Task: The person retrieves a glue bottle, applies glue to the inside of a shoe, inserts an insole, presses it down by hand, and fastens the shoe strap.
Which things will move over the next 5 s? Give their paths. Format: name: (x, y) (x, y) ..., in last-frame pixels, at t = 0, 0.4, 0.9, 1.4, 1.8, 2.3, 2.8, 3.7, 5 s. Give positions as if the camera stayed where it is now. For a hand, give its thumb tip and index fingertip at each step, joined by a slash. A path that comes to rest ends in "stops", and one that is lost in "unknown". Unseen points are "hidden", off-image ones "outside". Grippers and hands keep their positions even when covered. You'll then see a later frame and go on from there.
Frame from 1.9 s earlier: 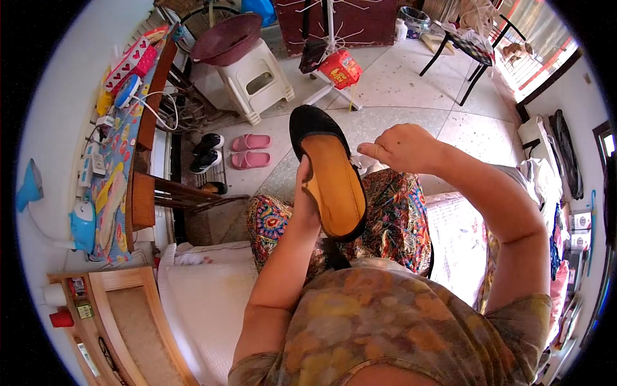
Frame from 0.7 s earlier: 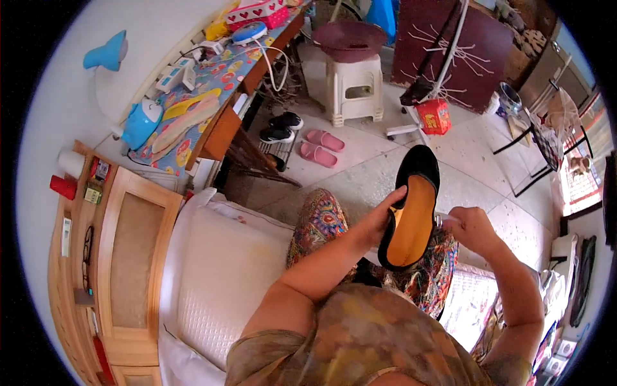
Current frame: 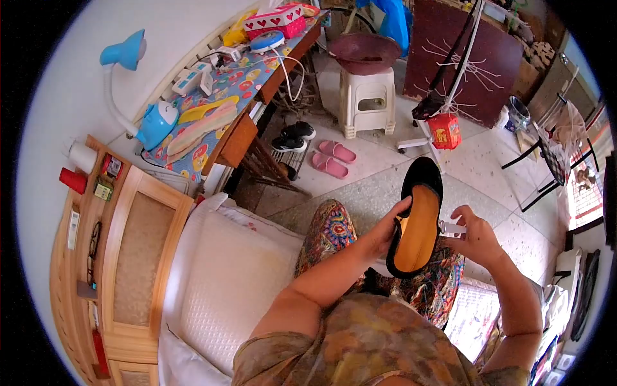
black cloth shoe with orange lining: (416, 219) (417, 221) (424, 221) (449, 224) (500, 241) (508, 231) (514, 253) (505, 217) (494, 211)
small white glue bottle: (447, 229) (443, 228) (450, 228) (468, 234) (507, 253) (513, 250) (516, 273) (514, 237) (507, 223)
small white bottle cap: (461, 231) (455, 230) (472, 277) (458, 329) (456, 336) (450, 351) (442, 359) stops
brown and yellow patterned garment: (490, 356) (490, 356) (490, 356) (490, 356) (490, 356) (490, 356) (490, 356) (490, 356) (484, 370)
left hand: (408, 198)/(431, 211) (408, 197)/(429, 211) (413, 197)/(435, 208) (455, 209)/(462, 212) (504, 231)/(511, 233) (515, 224)/(521, 229) (524, 249)/(527, 258) (517, 215)/(521, 222) (501, 202)/(509, 204)
right hand: (451, 233)/(455, 218) (453, 231)/(462, 232) (483, 278)/(482, 275) (457, 329)/(464, 328) (460, 337)/(465, 335) (454, 353)/(458, 353) (439, 367)/(449, 370) (372, 359)/(365, 357) outside

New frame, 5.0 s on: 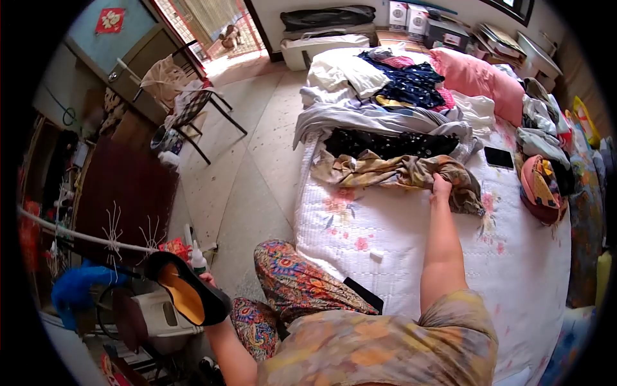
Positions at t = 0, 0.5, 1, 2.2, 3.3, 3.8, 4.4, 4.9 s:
black cloth shoe with orange lining: (187, 289) (195, 258) (199, 239) (134, 159) (174, 74) (190, 46) (280, 4) (346, 2)
small white glue bottle: (198, 261) (210, 234) (216, 216) (162, 151) (205, 70) (215, 44) (305, 15) hidden
brown and yellow patterned garment: (400, 173) (410, 185) (408, 186) (416, 193) stops
left hand: (178, 284)/(178, 267) (186, 251)/(189, 235) (194, 226)/(203, 213) (134, 141)/(151, 135) (180, 60)/(197, 57) (193, 37)/(207, 35) outside/(302, 7) (363, 12)/(381, 28)
right hand: (434, 171)/(435, 174) (444, 220)/(455, 210) (458, 234)/(466, 224) outside (321, 295)/(322, 290) (322, 141)/(323, 139) (323, 151)/(341, 152) (260, 199)/(274, 207)

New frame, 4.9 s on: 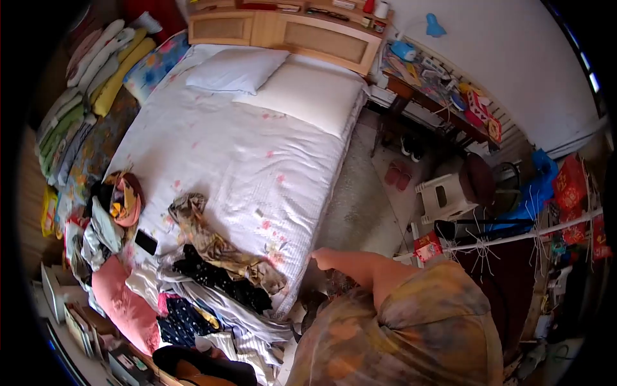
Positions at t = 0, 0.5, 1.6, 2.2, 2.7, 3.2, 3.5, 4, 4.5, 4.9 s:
black cloth shoe with orange lining: (202, 370) (255, 289) (379, 58) (388, 69) (397, 116) (378, 137) (378, 136) (373, 144) (374, 148) (376, 150)
small white glue bottle: hidden hidden (394, 65) (403, 79) (405, 129) (383, 156) (388, 165) (385, 147) (389, 153) (394, 152)
left hand: (194, 350)/(190, 333) (242, 274)/(239, 253) (377, 51)/(384, 59) (381, 58)/(396, 69) (404, 108)/(410, 122) (386, 126)/(389, 140) (388, 125)/(389, 140) (384, 136)/(385, 147) (386, 144)/(388, 155) (389, 143)/(389, 156)
right hand: (321, 264)/(314, 259) (372, 229)/(367, 224) (408, 78)/(414, 75) (410, 84)/(414, 84) (400, 143)/(407, 142) (377, 150)/(382, 150) (390, 163)/(394, 164) (382, 147)/(389, 150) (386, 155)/(393, 157) (391, 156)/(396, 158)

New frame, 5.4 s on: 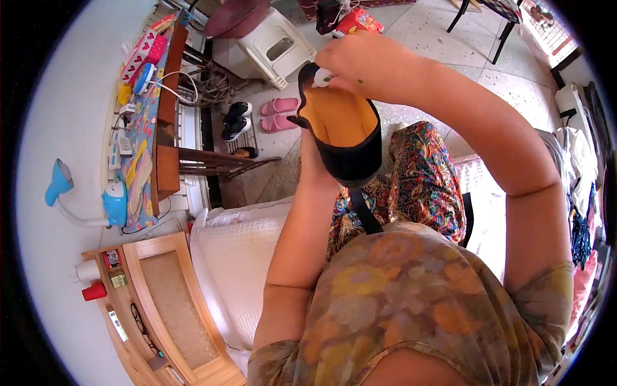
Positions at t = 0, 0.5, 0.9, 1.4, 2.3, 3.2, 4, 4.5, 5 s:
black cloth shoe with orange lining: (339, 124) (339, 123) (340, 122) (340, 122) (335, 116) (318, 116) (325, 119) (336, 117) (329, 115)
small white glue bottle: (323, 78) (328, 83) (327, 69) (339, 73) (363, 107) (387, 156) (403, 133) (401, 140) (398, 147)
left hand: (312, 100)/(338, 86) (309, 95)/(340, 86) (319, 97)/(335, 83) (302, 96)/(335, 77) (291, 103)/(331, 76) (265, 110)/(306, 77) (275, 119)/(317, 90) (285, 116)/(327, 89) (278, 113)/(315, 83)
right hand: (337, 82)/(335, 66) (341, 85)/(334, 70) (342, 70)/(328, 53) (352, 75)/(339, 55) (382, 112)/(365, 88) (408, 164)/(391, 138) (416, 144)/(402, 119) unknown

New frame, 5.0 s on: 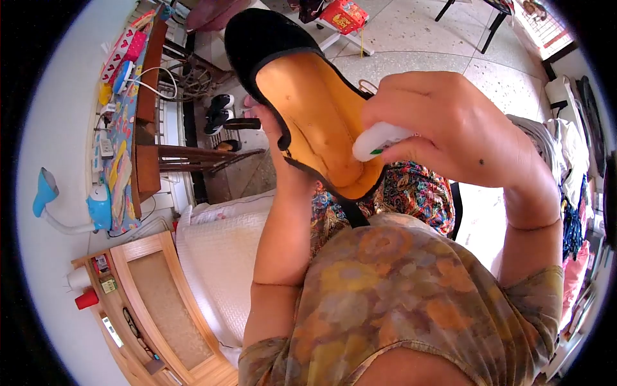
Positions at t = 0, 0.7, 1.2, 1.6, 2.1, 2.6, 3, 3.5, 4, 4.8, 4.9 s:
black cloth shoe with orange lining: (307, 106) (298, 108) (307, 108) (330, 113) (337, 121) (340, 122) (354, 124) hidden hidden (338, 122) (334, 122)
small white glue bottle: (380, 140) (369, 156) (380, 117) (343, 33) (320, 37) (321, 45) (321, 51) (321, 54) (332, 50) (317, 41) (314, 41)
left hand: (251, 106)/(291, 73) (240, 108)/(288, 67) (247, 102)/(294, 69) (276, 87)/(324, 57) (279, 88)/(335, 63) (286, 86)/(338, 72) (299, 90)/(348, 66) unknown
right hand: (396, 151)/(381, 124) (385, 169)/(372, 140) (391, 130)/(381, 103) (349, 49)/(345, 17) (335, 45)/(328, 20) (342, 46)/(321, 32) (335, 45)/(322, 38) (344, 48)/(326, 39) (348, 50)/(334, 41) (332, 37)/(317, 26) (324, 39)/(310, 26)

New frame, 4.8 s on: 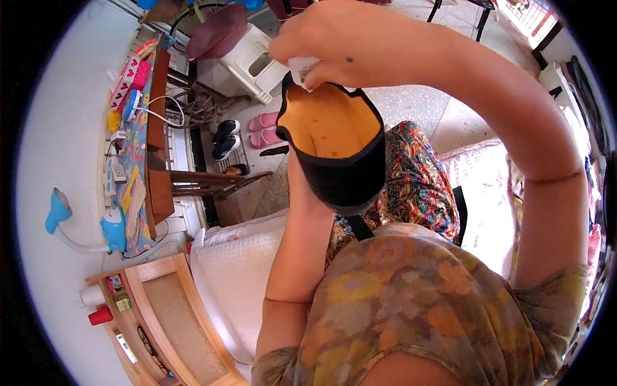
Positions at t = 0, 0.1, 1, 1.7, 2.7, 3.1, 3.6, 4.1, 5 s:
small white glue bottle: (303, 70) (300, 71) (287, 83) (287, 82) (294, 86) (307, 101) (314, 94) (327, 130) (372, 116)
left hand: (292, 123)/(319, 103) (295, 122)/(322, 102) (278, 121)/(322, 102) (281, 123)/(324, 103) (294, 110)/(322, 94) (277, 111)/(308, 73) (273, 110)/(307, 76) (292, 119)/(314, 90) (288, 124)/(322, 99)
right hand: (315, 65)/(302, 57) (308, 68)/(295, 58) (302, 84)/(286, 69) (301, 85)/(283, 66) (308, 98)/(281, 70) (324, 116)/(297, 86) (332, 107)/(305, 76) (347, 141)/(318, 117) (400, 140)/(378, 94)

